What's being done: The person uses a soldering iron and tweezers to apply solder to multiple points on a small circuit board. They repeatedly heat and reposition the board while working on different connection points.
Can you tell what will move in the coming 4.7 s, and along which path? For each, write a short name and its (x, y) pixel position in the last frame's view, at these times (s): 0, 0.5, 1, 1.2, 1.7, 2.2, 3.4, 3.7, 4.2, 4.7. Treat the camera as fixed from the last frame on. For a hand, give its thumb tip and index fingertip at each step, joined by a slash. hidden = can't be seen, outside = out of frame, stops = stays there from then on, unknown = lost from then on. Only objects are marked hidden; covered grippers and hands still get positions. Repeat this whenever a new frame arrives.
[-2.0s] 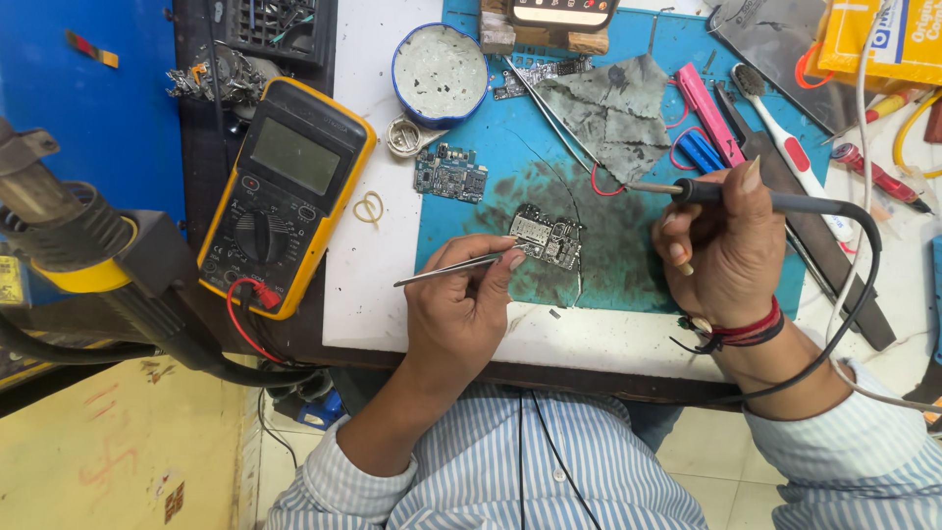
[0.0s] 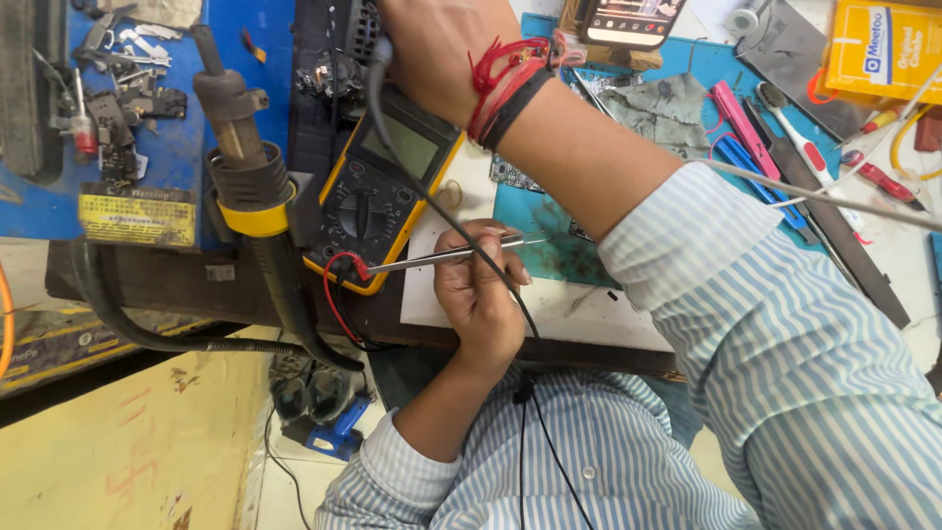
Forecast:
black and grey soldering iron: (381, 52) (393, 52) (535, 55) (765, 108) (848, 190) (863, 204) (825, 209) (825, 209) (820, 209) (818, 212)
steel tweezers: (453, 255) (468, 255) (495, 256) (522, 246) (602, 204) (636, 178) stops
small black circuit board with silver shield: (578, 231) (578, 231) (578, 231) (578, 231) (578, 231) (578, 231) (600, 229) stops
left hand: (487, 241)/(492, 235) (506, 241)/(510, 237) (534, 243)/(537, 237) (569, 236)/(565, 226) (659, 196)/(650, 182) (689, 169)/(678, 163) (677, 170)/(666, 165) stops
right hand: (397, 39)/(386, 15) (401, 43)/(396, 20) (510, 35)/(512, 12) (690, 69)/(704, 43) (773, 175)/(767, 168) (777, 183)/(783, 181) (737, 187)/(746, 183) stops

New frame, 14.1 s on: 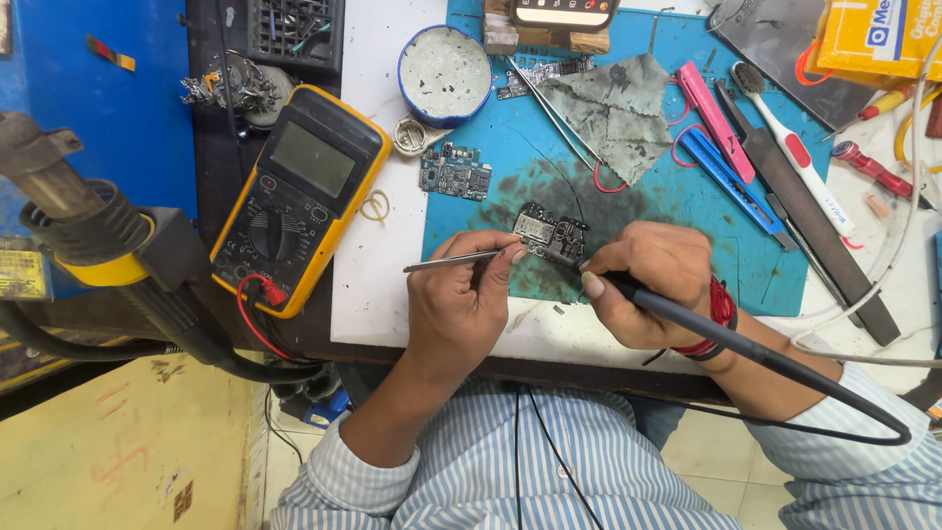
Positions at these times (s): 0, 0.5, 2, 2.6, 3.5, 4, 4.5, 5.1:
black and grey soldering iron: (680, 315) (680, 312) (606, 279) (584, 260) (756, 171) (717, 247) (712, 246) (708, 249)
steel tweezers: (465, 258) (465, 259) (444, 306) (405, 260) (516, 113) (525, 104) (533, 104) (532, 104)
small black circuit board with silver shield: (551, 234) (551, 234) (543, 239) (541, 226) (548, 205) stops
left hand: (518, 247)/(509, 239) (518, 247)/(509, 239) (491, 289)/(475, 265) (464, 246)/(459, 230) (560, 153)/(553, 149) (565, 164)/(559, 160) stops
right hand: (592, 271)/(596, 269) (592, 270)/(596, 268) (571, 261)/(570, 223) (539, 261)/(558, 192) (672, 166)/(660, 162) (621, 220)/(631, 212) (618, 219)/(627, 210) (614, 224)/(624, 213)

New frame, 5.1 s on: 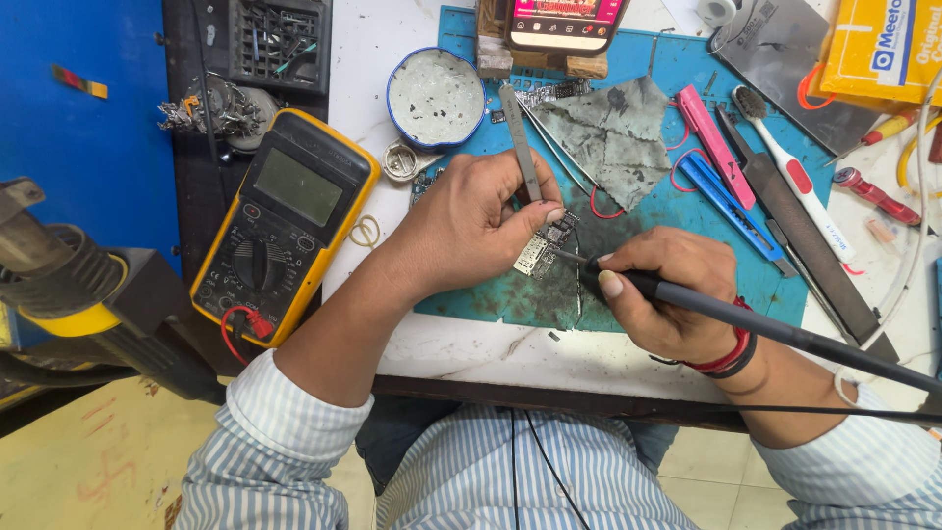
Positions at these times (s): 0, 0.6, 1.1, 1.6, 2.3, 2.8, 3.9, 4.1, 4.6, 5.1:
black and grey soldering iron: (701, 303) (715, 305) (713, 313) (690, 299) (648, 148) (638, 143) (622, 142) (623, 124) (637, 137) (630, 130)
steel tweezers: (523, 150) (552, 170) (534, 49) (431, 338) (533, 305) (571, 277) (570, 285) (577, 262) (596, 266) (447, 292)
small black circuit board with silver shield: (543, 244) (542, 243) (542, 243) (542, 243) (542, 243) (567, 239) (557, 262) (552, 259) (559, 262) (547, 272)
left hand: (552, 212)/(550, 207) (545, 138)/(523, 144) (536, 76)/(519, 44) (469, 312)/(467, 275) (524, 321)/(493, 317) (556, 302)/(530, 282) (529, 294)/(523, 281) (571, 297)/(523, 276) (576, 298)/(549, 276) (472, 310)/(465, 297)
right hand: (606, 271)/(616, 261) (614, 271)/(622, 265) (614, 280)/(623, 276) (625, 247)/(631, 220) (589, 116)/(662, 26) (611, 95)/(628, 48) (584, 104)/(613, 33) (587, 90)/(636, 9) (592, 104)/(636, 27) (587, 99)/(634, 15)

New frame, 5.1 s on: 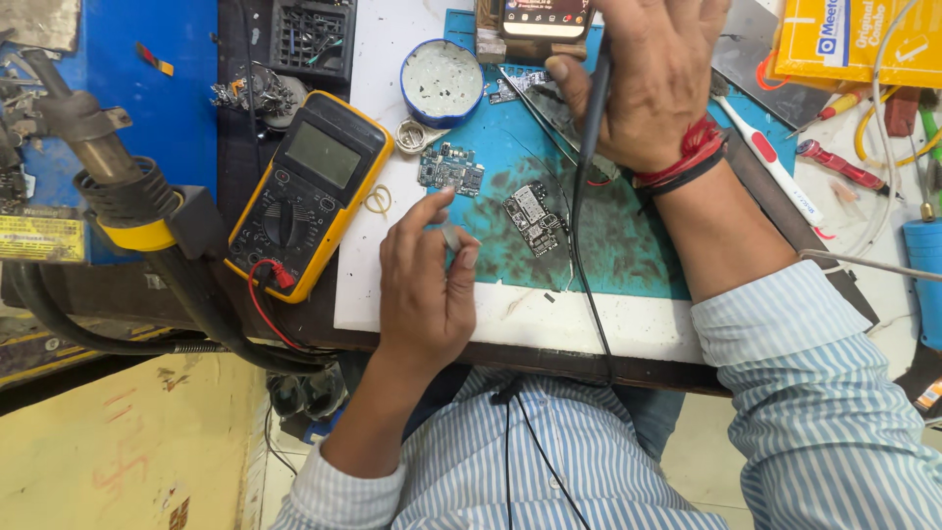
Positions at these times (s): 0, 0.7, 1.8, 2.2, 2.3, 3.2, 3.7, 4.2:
black and grey soldering iron: (599, 85) (599, 91) (642, 125) (636, 193) (620, 198) (538, 126) (611, 127) (670, 253)
steel tweezers: (449, 236) (461, 231) stops
left hand: (471, 250)/(465, 242) (515, 234)/(508, 216) (513, 229)/(505, 223) stops
right hand: (563, 64)/outside (566, 70)/outside (600, 91)/(601, 39) (590, 168)/(597, 127) (580, 186)/(598, 133) (512, 126)/(518, 68) (570, 131)/(589, 68) (602, 221)/(603, 202)

